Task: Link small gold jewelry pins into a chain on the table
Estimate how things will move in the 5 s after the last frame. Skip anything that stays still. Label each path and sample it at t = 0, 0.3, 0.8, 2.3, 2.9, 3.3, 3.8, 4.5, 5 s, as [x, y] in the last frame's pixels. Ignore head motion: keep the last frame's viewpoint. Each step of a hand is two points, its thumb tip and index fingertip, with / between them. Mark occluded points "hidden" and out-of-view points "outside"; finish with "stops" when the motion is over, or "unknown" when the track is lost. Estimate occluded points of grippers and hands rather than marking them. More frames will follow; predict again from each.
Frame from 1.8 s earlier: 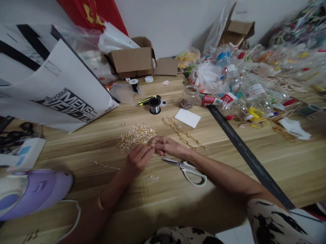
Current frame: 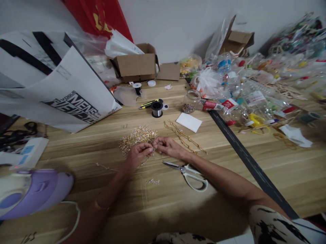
thin gold beaded pin chain: [142, 163] [143, 163] [143, 163] [120, 172] [120, 172] [120, 172] [120, 172] [143, 163] [119, 172]

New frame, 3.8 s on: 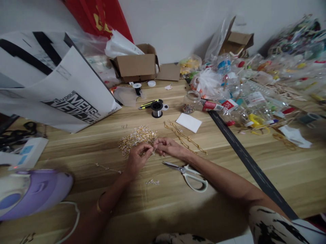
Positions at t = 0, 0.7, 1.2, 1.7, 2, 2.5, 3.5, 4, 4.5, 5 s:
thin gold beaded pin chain: [120, 172] [142, 164] [119, 172] [119, 171] [144, 161] [143, 161] [118, 172] stops
right hand: [153, 147]/[155, 149] [155, 147]/[155, 148] [156, 145]/[157, 147] [157, 144]/[158, 146] [157, 143]/[158, 145] [157, 148]/[153, 142] [156, 149]/[154, 149] [155, 151]/[155, 153] [153, 147]/[155, 150] [153, 146]/[156, 149]

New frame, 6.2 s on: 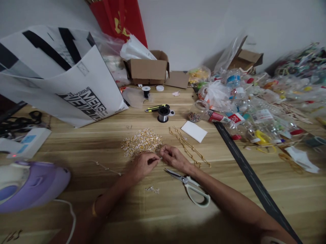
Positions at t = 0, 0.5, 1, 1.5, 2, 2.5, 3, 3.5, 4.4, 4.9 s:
thin gold beaded pin chain: [120, 174] [120, 173] [120, 174] [121, 174] [121, 174] [121, 174] [121, 174] [118, 173] [119, 174] [156, 165]
left hand: [158, 161]/[160, 162] [159, 160]/[161, 161] [159, 161]/[160, 162] [159, 162]/[160, 161] [160, 160]/[161, 161] [160, 160]/[160, 160] [160, 164]/[160, 166] [159, 158]/[156, 163] [158, 157]/[157, 163] [155, 163]/[154, 167]

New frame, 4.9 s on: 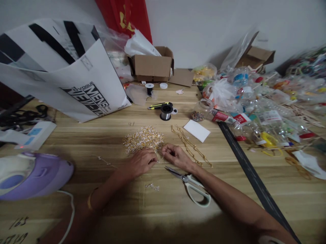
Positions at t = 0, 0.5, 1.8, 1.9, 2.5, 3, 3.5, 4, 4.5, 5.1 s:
thin gold beaded pin chain: [156, 162] [155, 165] [155, 168] [155, 168] [154, 168] [154, 167] [134, 169] [116, 167] [120, 169] [117, 168]
left hand: [155, 160]/[154, 164] [152, 163]/[151, 167] [151, 167]/[150, 170] [151, 167]/[150, 170] [150, 167]/[150, 170] [152, 166]/[150, 170] [149, 152]/[148, 154] [152, 181]/[151, 184] [153, 180]/[151, 184] [154, 179]/[152, 183]

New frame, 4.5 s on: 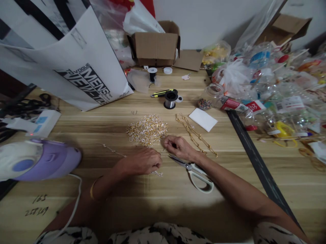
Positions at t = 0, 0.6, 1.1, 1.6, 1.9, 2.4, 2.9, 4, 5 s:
thin gold beaded pin chain: [124, 156] [121, 155] [114, 151] [114, 151] [113, 151] [120, 154] [120, 154] [119, 154] [122, 155]
left hand: [157, 167]/[154, 170] [158, 166]/[155, 170] [158, 159]/[158, 160] [161, 159]/[159, 158] [151, 163]/[153, 165] [155, 168]/[153, 172] [150, 167]/[148, 171] [156, 167]/[154, 171] [160, 166]/[161, 171]

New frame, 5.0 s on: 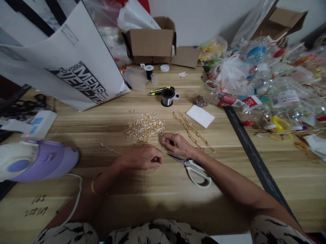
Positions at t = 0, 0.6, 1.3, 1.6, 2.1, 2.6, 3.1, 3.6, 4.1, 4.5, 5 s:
thin gold beaded pin chain: [120, 154] [118, 152] [137, 154] [137, 154] [136, 155] [136, 155] [135, 155] [136, 154] [146, 151] stops
small gold jewelry pin: [160, 163] [161, 154] [159, 142] [159, 141] [160, 140] [159, 140] [158, 139] [157, 136] [160, 138] [161, 139] [161, 140]
left hand: [158, 164]/[159, 168] [159, 154]/[161, 155] [159, 143]/[159, 143] [158, 142]/[159, 142] [157, 142]/[160, 139] [158, 142]/[159, 140] [158, 141]/[157, 140] [157, 138]/[157, 137] [160, 140]/[160, 139] [161, 141]/[160, 141] [162, 142]/[161, 142]

